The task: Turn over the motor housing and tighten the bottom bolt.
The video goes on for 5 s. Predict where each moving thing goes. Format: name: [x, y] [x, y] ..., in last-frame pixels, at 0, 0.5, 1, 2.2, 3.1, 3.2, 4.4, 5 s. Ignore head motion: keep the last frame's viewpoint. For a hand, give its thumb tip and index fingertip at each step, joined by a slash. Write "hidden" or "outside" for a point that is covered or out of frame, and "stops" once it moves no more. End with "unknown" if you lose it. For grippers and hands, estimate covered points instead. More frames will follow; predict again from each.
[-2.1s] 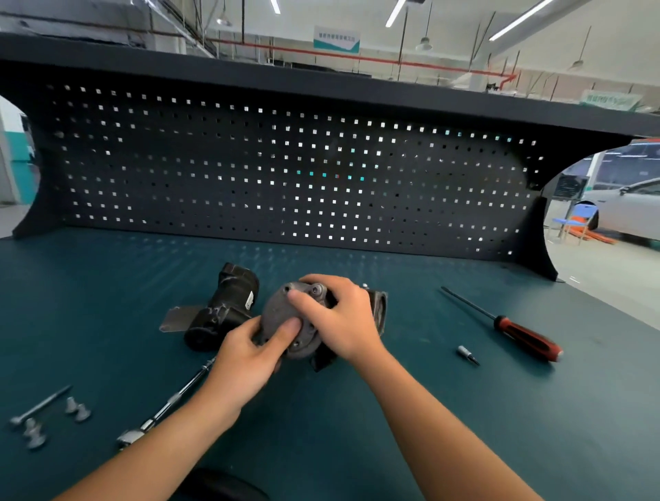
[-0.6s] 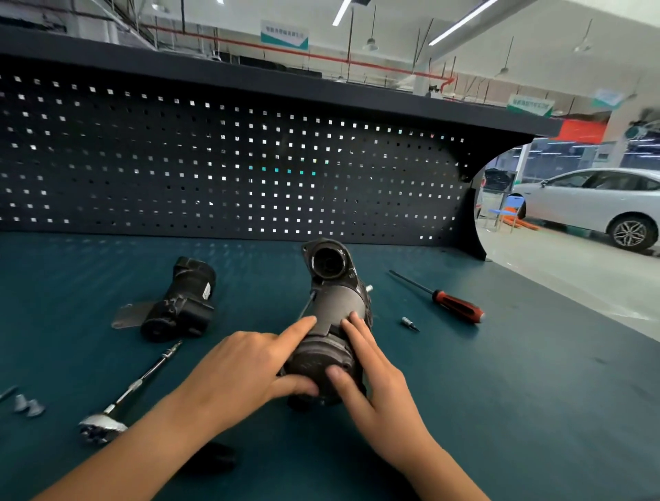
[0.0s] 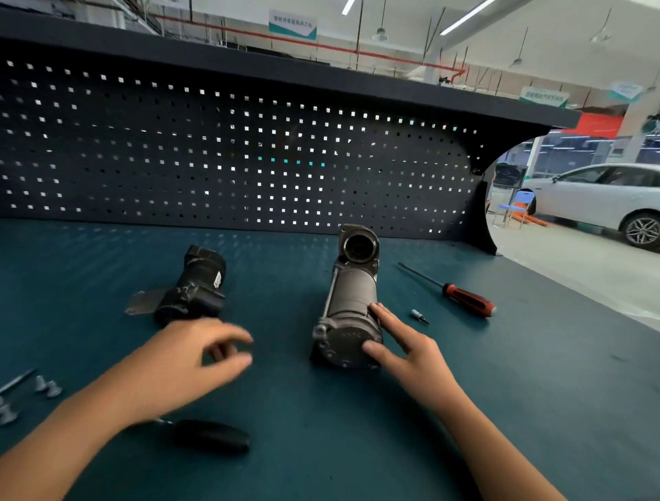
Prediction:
black-handled ratchet wrench with extension: [160, 421] [147, 378] [228, 432] [266, 422] [266, 417] [268, 418] [268, 414] [318, 411]
left hand: [262, 366]/[262, 345] [190, 323]/[188, 350] [158, 299]/[159, 357] [140, 335]/[166, 391] [125, 333]/[156, 388] [130, 338]/[160, 391] [161, 290]/[177, 353] [395, 420]/[368, 419]
right hand: [361, 345]/[369, 298] [358, 336]/[373, 301] [298, 334]/[280, 348] [345, 307]/[357, 288] [333, 306]/[340, 278] [352, 283]/[359, 292] [300, 330]/[288, 326] [299, 325]/[289, 329]

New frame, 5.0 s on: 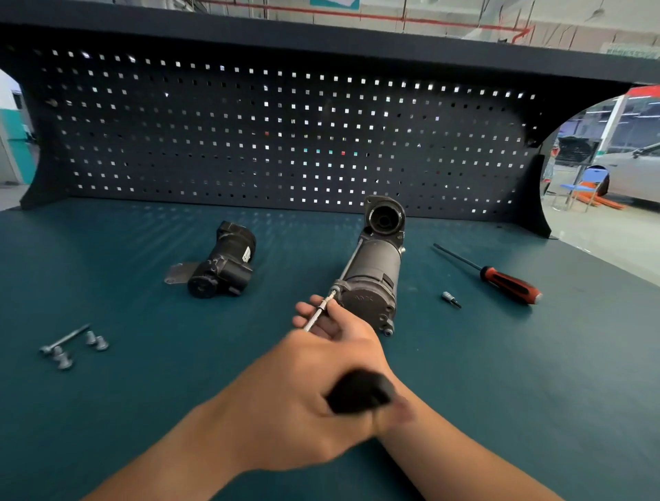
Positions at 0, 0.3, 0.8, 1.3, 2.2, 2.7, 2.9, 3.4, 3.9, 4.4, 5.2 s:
black-handled ratchet wrench with extension: [304, 377] [279, 398] [263, 395] [264, 389] [283, 386] [252, 374] [281, 388] [244, 366] [260, 389] [261, 390] [289, 381]
left hand: [401, 398]/[371, 394] [218, 271]/[228, 343] [271, 279]/[259, 305] [167, 279]/[198, 306] [291, 353]/[321, 301] [299, 363]/[311, 340] [288, 360]/[319, 341] [216, 293]/[248, 308] [255, 289]/[238, 303] [142, 299]/[192, 328] [311, 335]/[314, 365]

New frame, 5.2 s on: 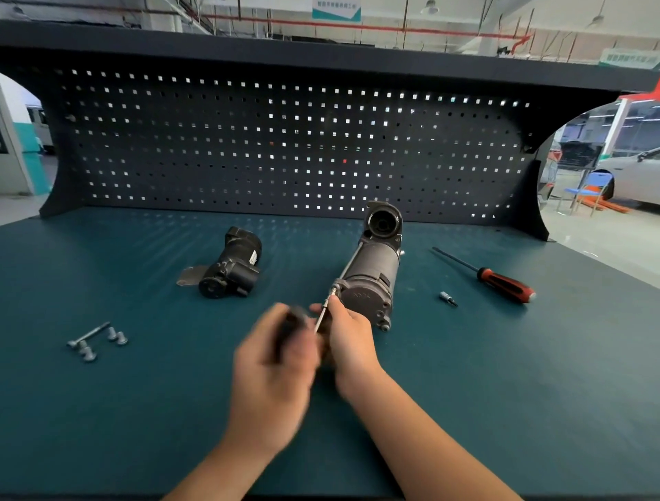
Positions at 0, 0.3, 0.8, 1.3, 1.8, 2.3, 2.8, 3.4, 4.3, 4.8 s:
black-handled ratchet wrench with extension: [294, 356] [264, 376] [292, 374] [268, 378] [271, 366] [305, 360] [255, 365] [262, 369] [299, 362] [232, 352]
left hand: [312, 316]/[316, 345] [157, 324]/[199, 337] [418, 409]/[385, 391] [148, 312]/[199, 329] [196, 269]/[238, 312] [379, 397]/[345, 380] [142, 278]/[202, 311] [198, 278]/[228, 317] [379, 405]/[348, 382] [149, 249]/[195, 291]
right hand: [327, 297]/[309, 311] [329, 295]/[307, 308] [317, 293]/[310, 313] [321, 297]/[304, 313] [326, 298]/[304, 313] [315, 295]/[304, 315] [316, 297]/[301, 310] [323, 301]/[306, 312] [322, 303]/[310, 322] [334, 290]/[336, 253]

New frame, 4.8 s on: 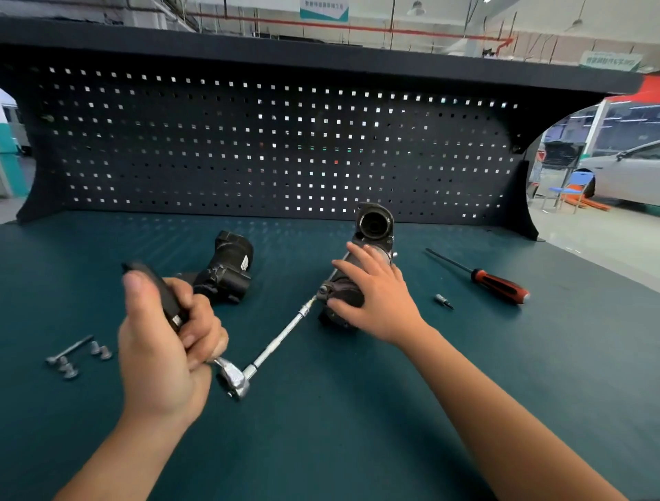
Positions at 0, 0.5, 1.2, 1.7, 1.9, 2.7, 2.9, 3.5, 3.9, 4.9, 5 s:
black-handled ratchet wrench with extension: [225, 370] [247, 369] [253, 368] [264, 381] [268, 384] [275, 381] [260, 382] [279, 399] [266, 383] [279, 394] [258, 387]
left hand: [133, 262]/[183, 306] [156, 270]/[209, 307] [182, 269]/[194, 308] [215, 303]/[205, 341] [259, 310]/[221, 353] [270, 311]/[242, 345] [189, 291]/[191, 332] [386, 434]/[345, 435] [210, 289]/[203, 335] [226, 307]/[240, 349] [161, 299]/[194, 330]
right hand: [329, 296]/[331, 259] [329, 302]/[330, 274] [327, 314]/[324, 270] [331, 320]/[327, 276] [330, 319]/[328, 277] [329, 319]/[327, 275] [330, 320]/[327, 276] [331, 319]/[331, 278] [330, 318]/[331, 278] [330, 317]/[330, 273] [330, 317]/[330, 273]

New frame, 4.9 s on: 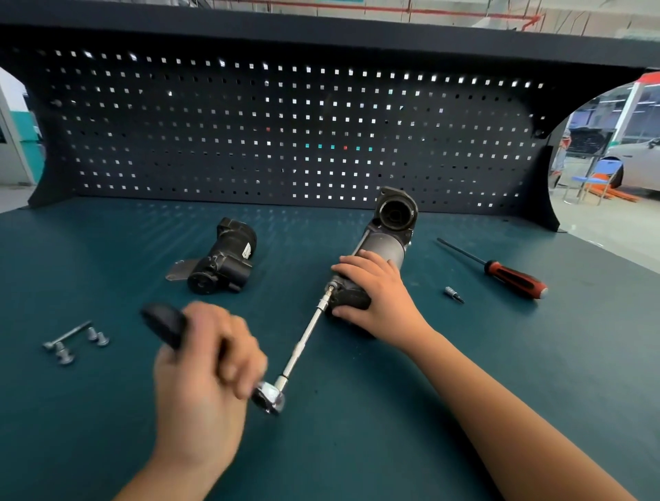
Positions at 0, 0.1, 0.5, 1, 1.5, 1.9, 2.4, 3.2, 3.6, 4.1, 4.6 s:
gray cylindrical motor housing: [378, 255] [378, 255] [378, 255] [379, 255] [379, 256] [376, 256] [371, 255] [376, 257] [376, 256] [377, 257] [365, 258]
black-handled ratchet wrench with extension: [262, 393] [250, 380] [250, 383] [259, 386] [285, 358] [271, 389] [253, 375] [258, 386] [250, 376] [261, 379] [267, 387]
left hand: [203, 297]/[223, 342] [148, 286]/[183, 319] [227, 282]/[224, 316] [204, 285]/[213, 316] [334, 325]/[338, 315] [381, 429]/[393, 415] [185, 275]/[195, 289] [353, 417]/[377, 415] [193, 308]/[186, 335] [377, 428]/[377, 418] [357, 459]/[350, 441]
right hand: [331, 308]/[332, 262] [332, 307]/[333, 262] [331, 306]/[333, 260] [331, 306]/[333, 260] [332, 309]/[336, 268] [336, 290]/[326, 276] [331, 282]/[321, 268] [334, 301]/[345, 247] [334, 303]/[347, 260] [337, 302]/[345, 263] [293, 284]/[317, 327]

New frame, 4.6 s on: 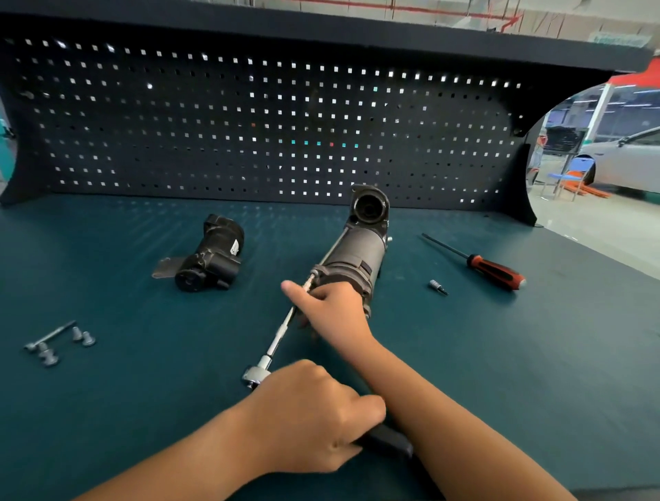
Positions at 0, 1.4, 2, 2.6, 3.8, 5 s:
black-handled ratchet wrench with extension: [260, 380] [234, 360] [245, 354] [232, 358] [235, 345] [262, 363]
left hand: [350, 446]/[342, 429] [163, 281]/[183, 296] [277, 342]/[291, 303] [271, 326]/[286, 328] [276, 325]/[292, 318] [279, 340]/[310, 287]
right hand: [284, 280]/[308, 321] [291, 277]/[282, 295] [298, 274]/[279, 290] [289, 278]/[279, 290] [299, 277]/[277, 290] [294, 283]/[277, 294]

